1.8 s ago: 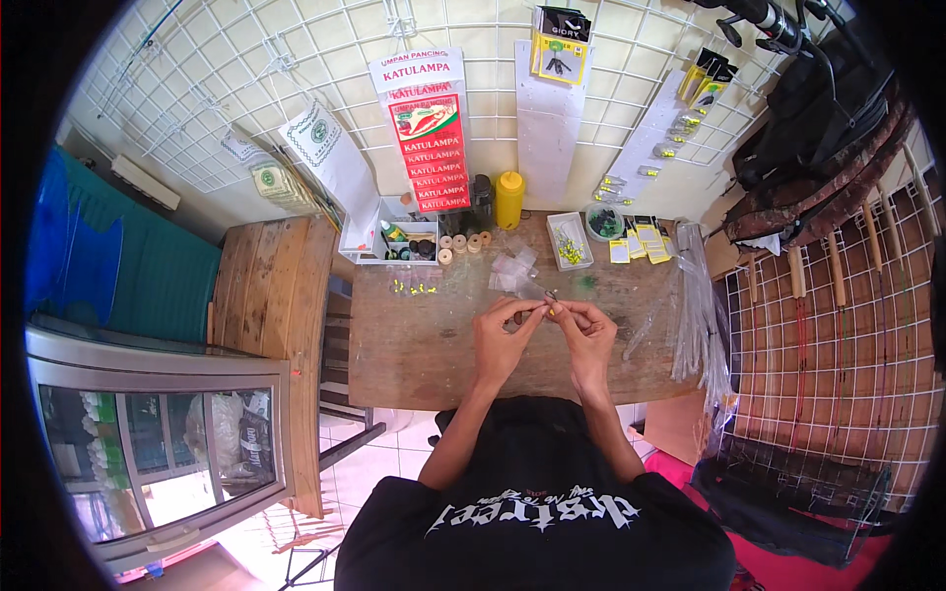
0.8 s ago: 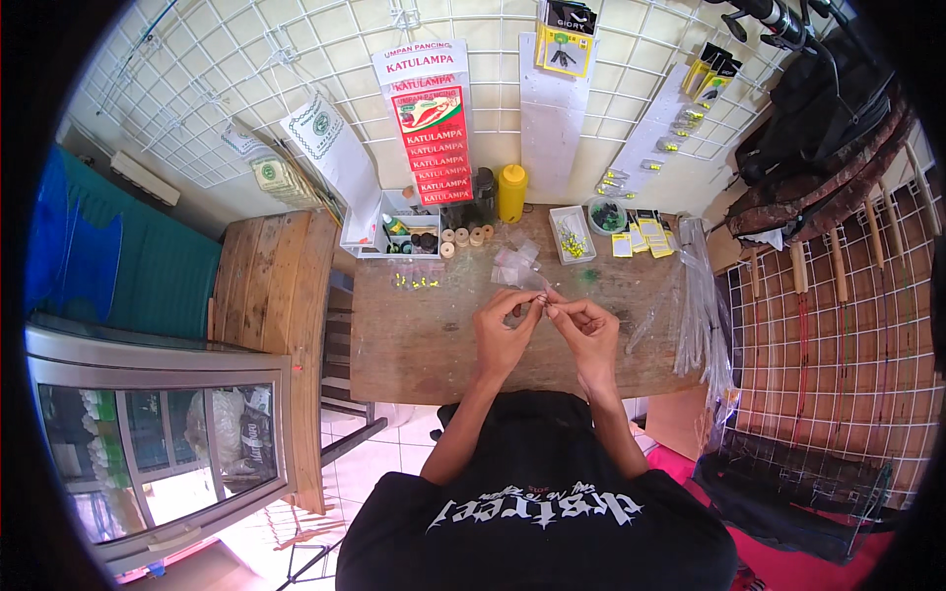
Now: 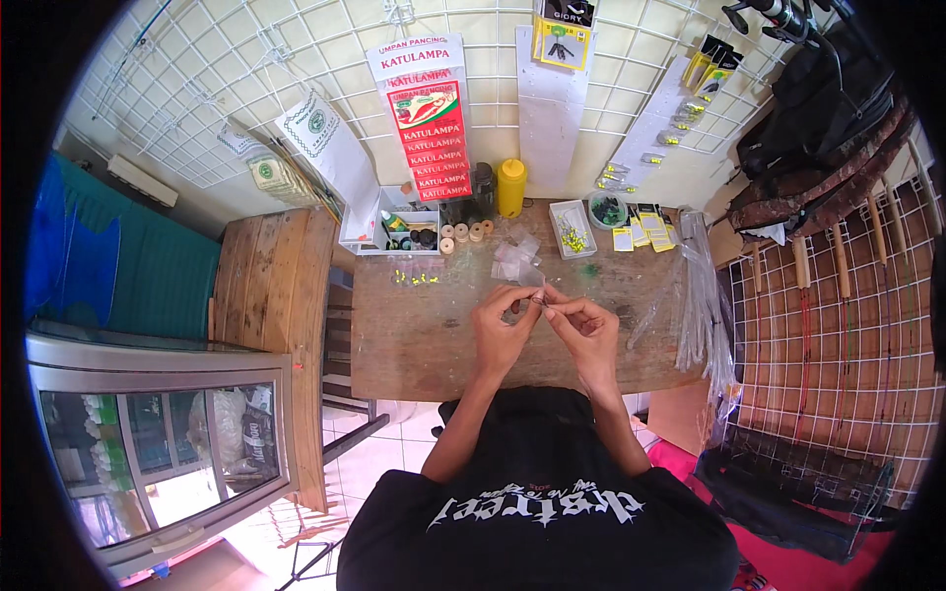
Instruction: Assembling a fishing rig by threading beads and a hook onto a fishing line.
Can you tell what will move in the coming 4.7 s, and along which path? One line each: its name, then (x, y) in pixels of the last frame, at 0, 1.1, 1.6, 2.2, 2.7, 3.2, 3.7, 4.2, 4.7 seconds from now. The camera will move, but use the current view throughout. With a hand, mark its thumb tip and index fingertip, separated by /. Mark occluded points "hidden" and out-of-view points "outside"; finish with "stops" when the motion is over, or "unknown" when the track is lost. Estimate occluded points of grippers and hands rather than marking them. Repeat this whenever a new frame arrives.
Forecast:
small clear zip bag: (534, 281) (532, 282) (533, 292) (543, 302) (544, 306) (544, 313) (537, 337) (548, 350) (535, 346)
yellow-headed jig hook: hidden hidden hidden (559, 335) (568, 345) (572, 349) (579, 353) (569, 350) (551, 346)
left hand: (540, 299)/(537, 289) (541, 316)/(533, 296) (543, 318)/(538, 303) (540, 317)/(545, 280) (546, 327)/(557, 287) (543, 333)/(551, 302) (541, 324)/(541, 315) (551, 331)/(547, 329) (551, 328)/(547, 327)
right hand: (550, 314)/(548, 308) (547, 322)/(547, 317) (552, 323)/(551, 317) (564, 341)/(564, 337) (573, 347)/(573, 343) (577, 350)/(579, 347) (587, 357)/(588, 352) (577, 363)/(574, 354) (560, 351)/(557, 338)

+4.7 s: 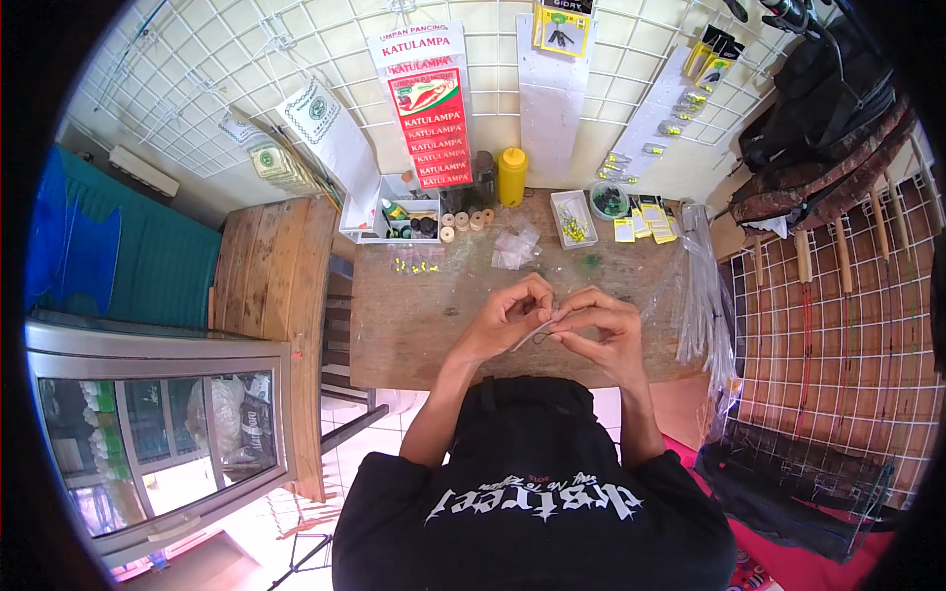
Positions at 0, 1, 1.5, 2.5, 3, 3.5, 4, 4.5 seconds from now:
small clear zip bag: (534, 332) (538, 322) (535, 308) (542, 310) (561, 314) (563, 308) (561, 307) (562, 297)
yellow-headed jig hook: (550, 332) (552, 331) (540, 354) (546, 365) (576, 312) (564, 310) (570, 306) (568, 300)
left hand: (551, 314)/(546, 314) (540, 351)/(557, 299) (548, 328)/(555, 291) (540, 320)/(550, 289) (560, 337)/(567, 306) (565, 333)/(569, 305) (565, 329)/(571, 300) (567, 318)/(565, 288)
right hand: (559, 338)/(556, 325) (565, 360)/(557, 344) (563, 357)/(558, 342) (560, 367)/(555, 356) (582, 317)/(581, 307) (570, 308)/(567, 301) (577, 306)/(574, 299) (576, 303)/(571, 286)

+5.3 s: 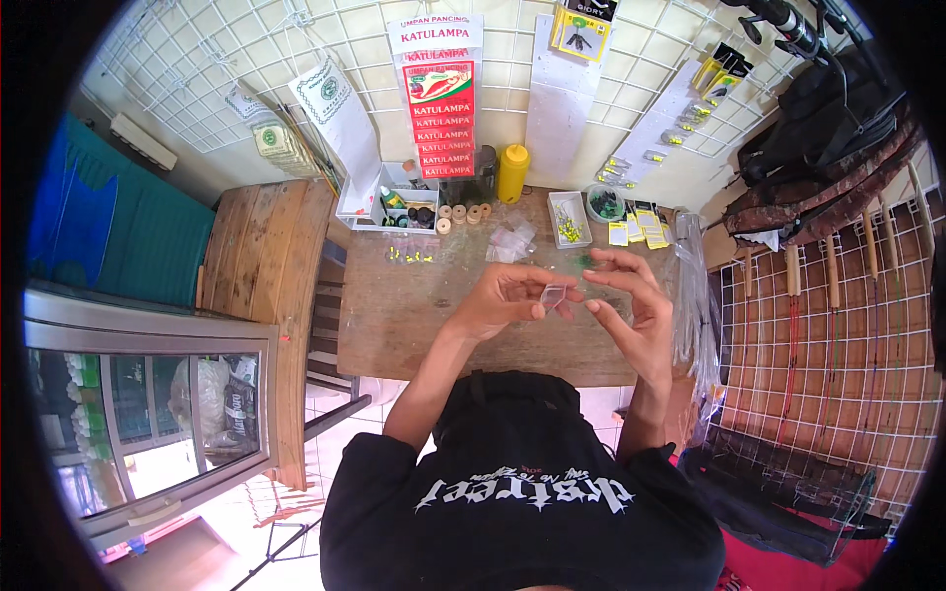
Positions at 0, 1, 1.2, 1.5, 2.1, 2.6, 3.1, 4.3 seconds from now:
small clear zip bag: (554, 298) (555, 300) (560, 279) (553, 278) (550, 259) (561, 256) (571, 267) (559, 283)
yellow-headed jig hook: hidden (553, 315) (563, 287) (547, 294) (537, 268) hidden hidden (553, 295)
left hand: (548, 315)/(570, 281) (544, 281)/(550, 260) (547, 282)/(551, 262) (544, 267)/(547, 257) (562, 276)/(548, 232) (561, 278)/(557, 237) (568, 287)/(571, 247) (554, 273)/(552, 272)
right hand: (589, 304)/(592, 275) (581, 282)/(586, 277) (581, 276)/(588, 271) (576, 271)/(580, 262) (578, 267)/(582, 258) (576, 275)/(581, 261) (576, 284)/(578, 271) (573, 275)/(594, 265)

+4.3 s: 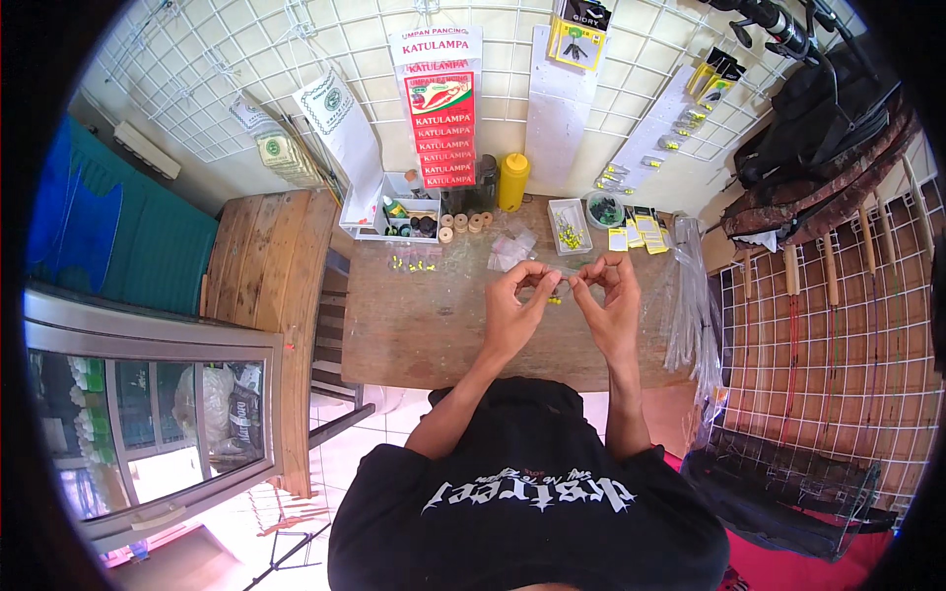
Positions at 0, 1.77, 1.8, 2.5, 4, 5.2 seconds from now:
small clear zip bag: (560, 288) (464, 267) (464, 267) (421, 285) (388, 281) (388, 281)
yellow-headed jig hook: (554, 300) (467, 277) (467, 279) (420, 294) (387, 289) (387, 289)
left hand: (555, 279)/(553, 277) (469, 280)/(468, 278) (468, 281)/(466, 280) (418, 295)/(414, 293) (423, 305)/(400, 291) (497, 316)/(486, 297)
right hand: (573, 280)/(593, 270) (481, 281)/(480, 278) (478, 281)/(478, 279) (430, 295)/(433, 293) (456, 317)/(448, 306) (547, 329)/(553, 302)

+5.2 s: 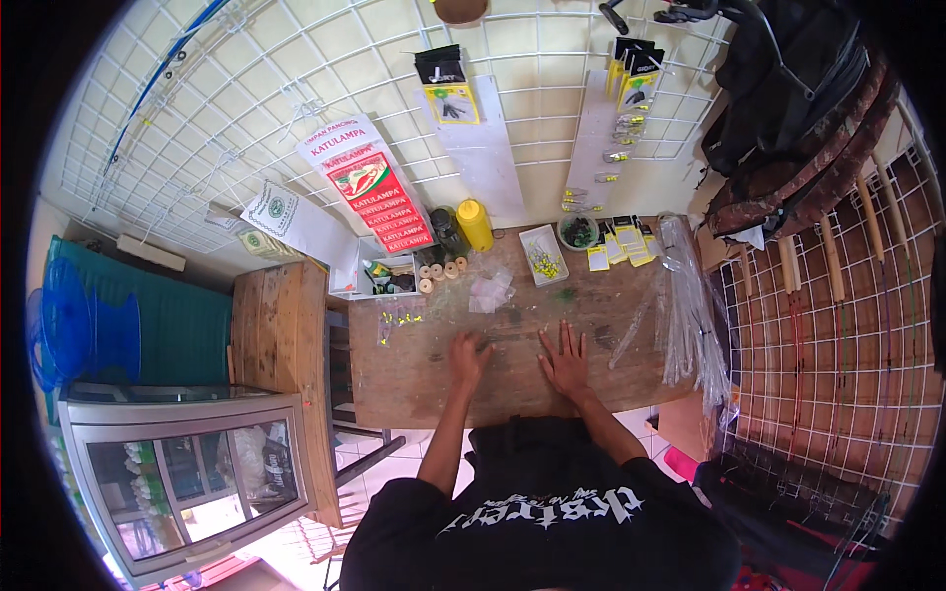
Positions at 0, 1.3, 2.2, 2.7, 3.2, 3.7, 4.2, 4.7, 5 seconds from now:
small clear zip bag: hidden (504, 308) (540, 361) (553, 361) (554, 364) (548, 372) (533, 364) (538, 380) (531, 387)
left hand: (491, 351)/(479, 333) (514, 307)/(510, 305) (543, 370)/(535, 360) (553, 367)/(548, 358) (551, 368)/(546, 361) (545, 376)/(541, 371) (534, 371)/(531, 365) (538, 394)/(534, 370) (534, 399)/(532, 376)
right hand: (541, 357)/(543, 330) (539, 354)/(539, 329) (541, 357)/(542, 355) (552, 359)/(554, 361) (553, 368)/(553, 364) (550, 371)/(552, 367) (535, 366)/(537, 356) (541, 376)/(542, 373) (534, 383)/(535, 383)

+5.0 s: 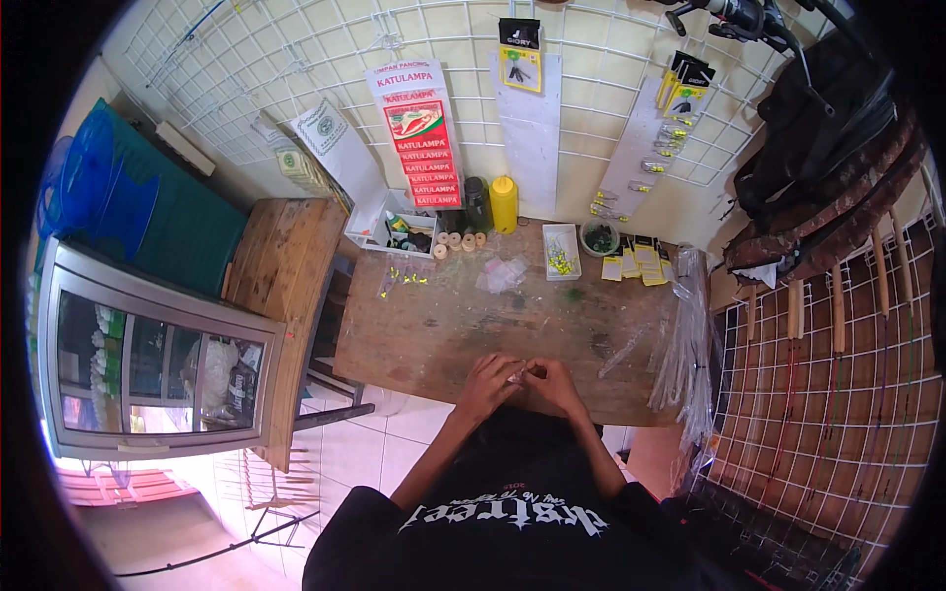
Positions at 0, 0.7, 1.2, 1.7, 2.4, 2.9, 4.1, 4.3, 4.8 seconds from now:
small clear zip bag: (519, 375) (501, 364) (501, 361) (504, 365) (486, 368) (475, 375) (494, 355) stops
left hand: (518, 387)/(522, 363) (506, 376)/(501, 355) (504, 373)/(502, 350) (503, 374)/(503, 349) (498, 376)/(490, 357) (489, 383)/(480, 363) (538, 290)/(522, 263) (542, 270)/(534, 249) (528, 293)/(527, 282)
right hand: (522, 373)/(523, 373) (512, 367)/(513, 363) (504, 365)/(501, 362) (506, 376)/(504, 361) (552, 320)/(550, 309) (571, 254)/(571, 255) (561, 253)/(556, 235) (552, 264)/(546, 244) (565, 258)/(561, 249)

